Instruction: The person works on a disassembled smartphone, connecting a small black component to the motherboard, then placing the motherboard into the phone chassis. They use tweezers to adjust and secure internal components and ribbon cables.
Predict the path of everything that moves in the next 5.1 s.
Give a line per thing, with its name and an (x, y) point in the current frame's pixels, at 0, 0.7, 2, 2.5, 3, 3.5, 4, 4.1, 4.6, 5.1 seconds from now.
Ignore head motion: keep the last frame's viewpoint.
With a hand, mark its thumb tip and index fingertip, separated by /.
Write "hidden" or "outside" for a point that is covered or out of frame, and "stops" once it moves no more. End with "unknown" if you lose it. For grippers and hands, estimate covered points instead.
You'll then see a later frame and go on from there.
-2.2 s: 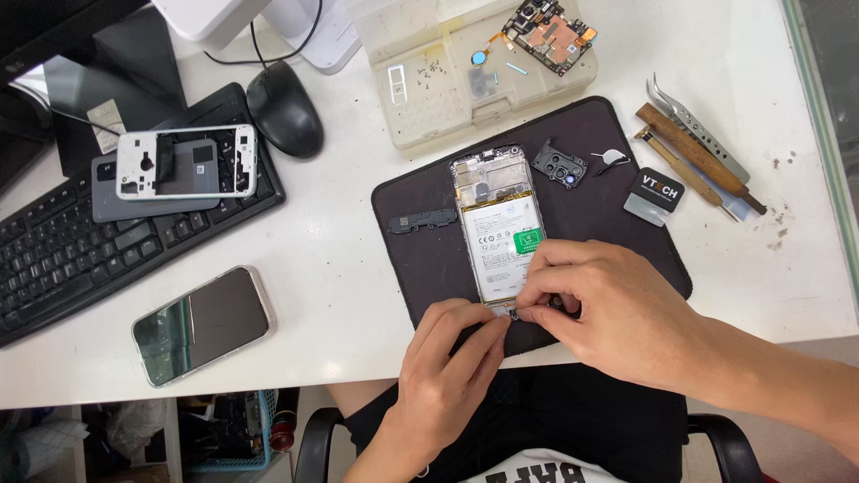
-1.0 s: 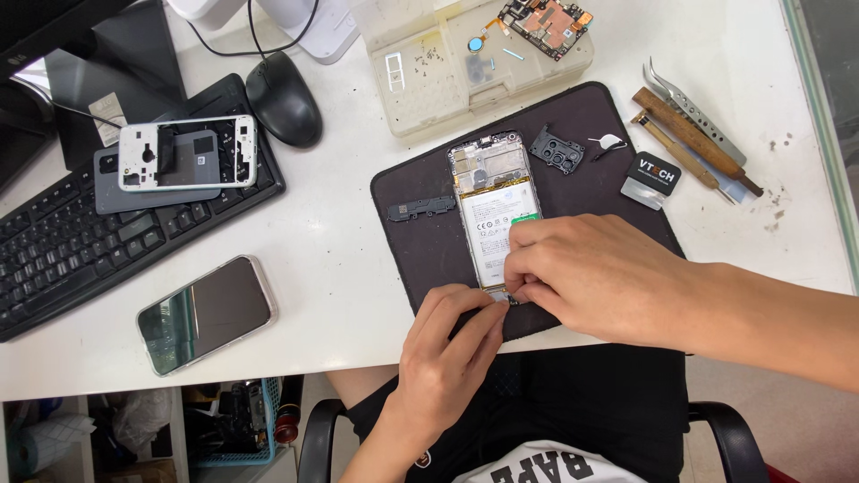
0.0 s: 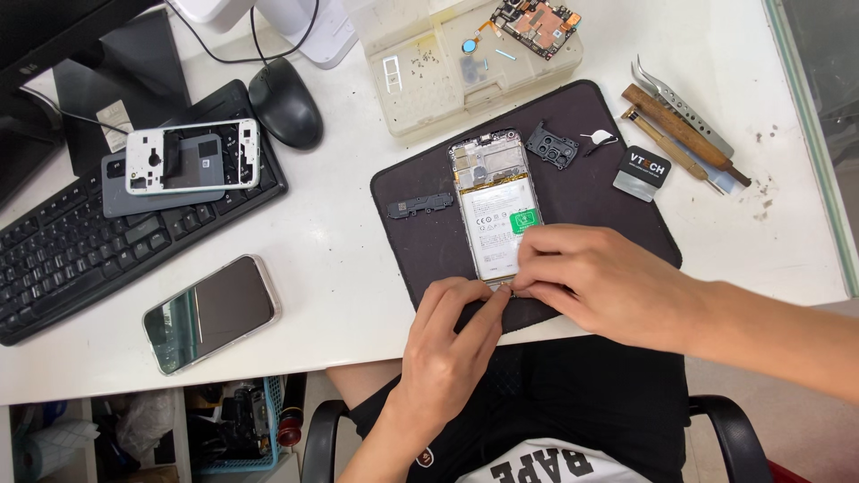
small black charging port board: (513, 293) (524, 287) (524, 279) stops
right hand: (521, 301)/(520, 291) (553, 311)/(544, 283) (560, 306)/(550, 276) (563, 310)/(548, 281) (567, 306)/(549, 273) (558, 314)/(549, 275) (562, 307)/(543, 279) (563, 297)/(549, 267) (552, 284)/(538, 261) (555, 293)/(543, 270)

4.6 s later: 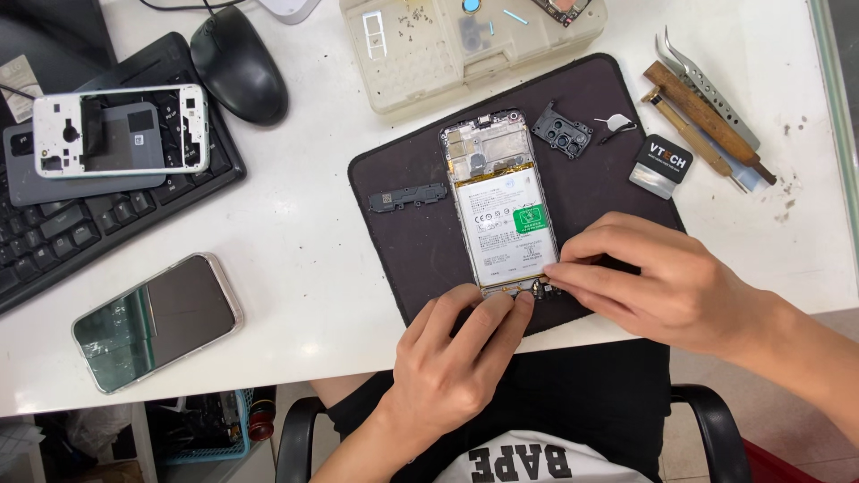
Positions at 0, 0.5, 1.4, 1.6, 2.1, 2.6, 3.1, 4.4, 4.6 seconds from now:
left hand: (511, 323)/(524, 295) (510, 322)/(522, 294) (507, 321)/(520, 293) (511, 317)/(519, 292) (505, 325)/(522, 287) (509, 316)/(522, 285) (502, 313)/(514, 280) (501, 334)/(523, 300) (508, 317)/(527, 288)
right hand: (564, 292)/(550, 268) (567, 303)/(556, 279) (572, 300)/(554, 279) (571, 300)/(555, 279) (575, 302)/(561, 273) (574, 310)/(556, 288) (573, 311)/(559, 283) (568, 307)/(560, 280) (566, 305)/(560, 279)

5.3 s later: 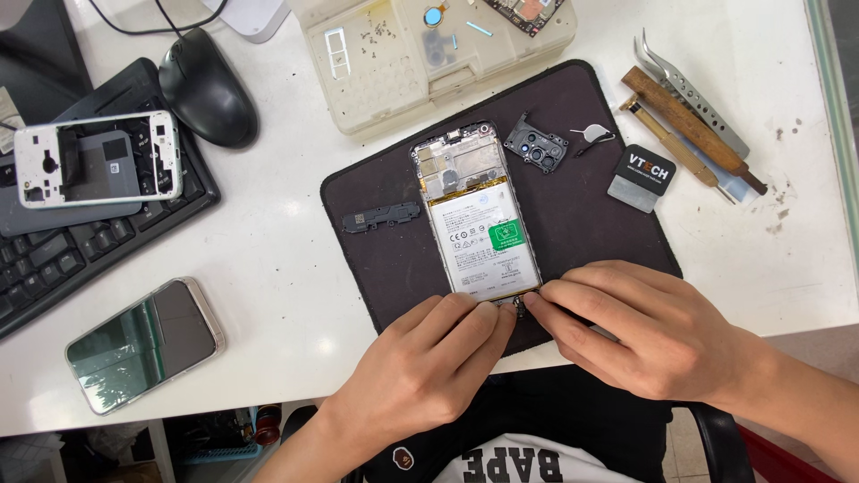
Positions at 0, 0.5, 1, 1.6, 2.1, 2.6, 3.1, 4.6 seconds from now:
left hand: (490, 341)/(503, 310) (484, 340)/(506, 310) (492, 343)/(506, 317) (491, 339)/(499, 319) (488, 339)/(499, 321) (490, 347)/(506, 310) (482, 349)/(495, 315) (474, 362)/(467, 343)
right hand: (549, 328)/(541, 302) (547, 336)/(540, 310) (547, 342)/(531, 318) (547, 334)/(531, 312) (551, 333)/(538, 313) (568, 323)/(549, 297) (556, 340)/(531, 309) (545, 356)/(525, 331)

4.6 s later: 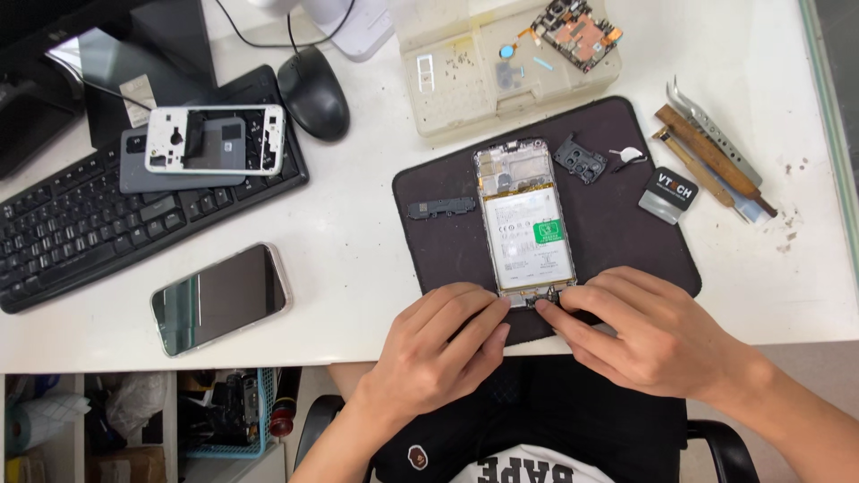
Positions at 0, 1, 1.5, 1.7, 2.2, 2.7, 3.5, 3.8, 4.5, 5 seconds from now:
phone motherboard with copper shielding: (574, 34) (574, 34) (571, 20) (575, 24) (580, 63) (500, 162) (503, 178) stops
small black charging port board: (537, 301) (543, 322) stops
left hand: (503, 327)/(500, 305) (518, 338)/(512, 275) (513, 348)/(512, 293) (514, 350)/(513, 296) (501, 326)/(502, 275) (461, 189)/(461, 175) (490, 235)/(481, 216) (488, 235)/(479, 218) (476, 213)/(466, 198) (471, 212)/(462, 204)
right hand: (562, 335)/(546, 309) (631, 159)/(639, 103) (580, 52)/outside (587, 56)/(616, 8) (634, 57)/(627, 37) (528, 147)/(522, 140) (522, 166)/(523, 164) (523, 163)/(524, 161) (524, 165)/(523, 164) (530, 168)/(535, 170)

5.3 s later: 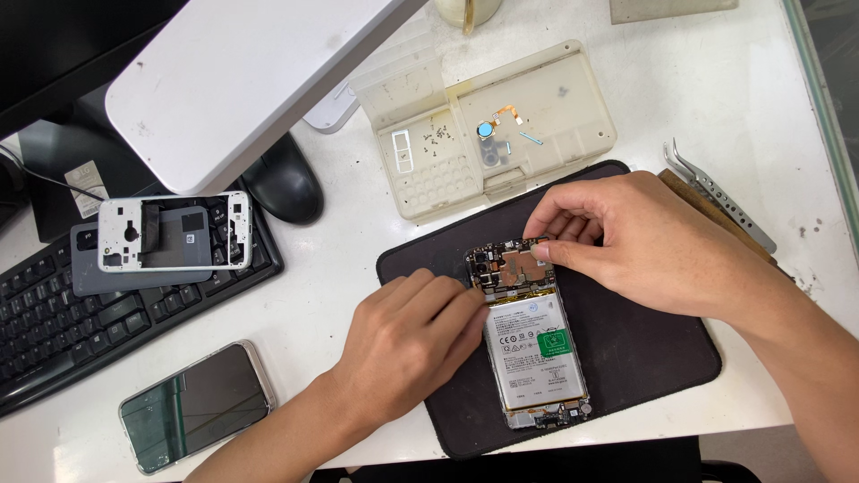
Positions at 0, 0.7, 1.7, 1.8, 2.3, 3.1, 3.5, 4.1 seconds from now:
left hand: (481, 318)/(473, 303) (458, 289)/(453, 274) (464, 297)/(459, 257) (465, 296)/(457, 254) (465, 299)/(460, 259) (457, 301)/(458, 269) (440, 313)/(459, 279) (439, 303)/(457, 269)
right hand: (533, 250)/(537, 245) (533, 252)/(527, 244) (517, 254)/(525, 242) (518, 253)/(528, 245) (520, 252)/(523, 233) (512, 259)/(516, 232) (516, 261)/(509, 236) (514, 268)/(513, 244)

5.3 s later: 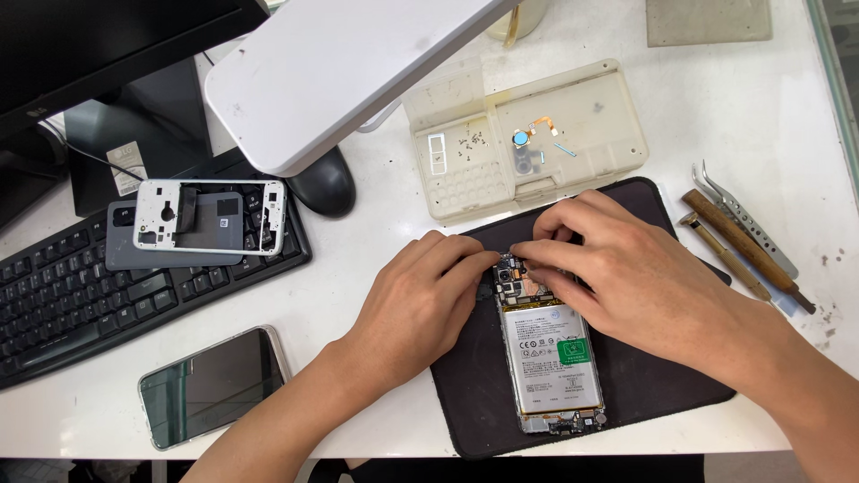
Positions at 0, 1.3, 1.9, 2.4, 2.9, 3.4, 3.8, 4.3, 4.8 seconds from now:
left hand: (475, 285)/(489, 260) (465, 305)/(481, 277) (467, 306)/(486, 269) (467, 306)/(489, 269) (470, 307)/(492, 271) (473, 305)/(492, 271) (478, 307)/(490, 272) (489, 305)/(495, 268) (653, 404)/(523, 312)
right hand: (530, 288)/(518, 258) (546, 297)/(523, 264) (595, 275)/(583, 241) (593, 277)/(581, 252) (588, 283)/(585, 263) (585, 286)/(582, 265) (613, 242)/(613, 214) (733, 228)/(735, 196) (683, 336)/(708, 288)

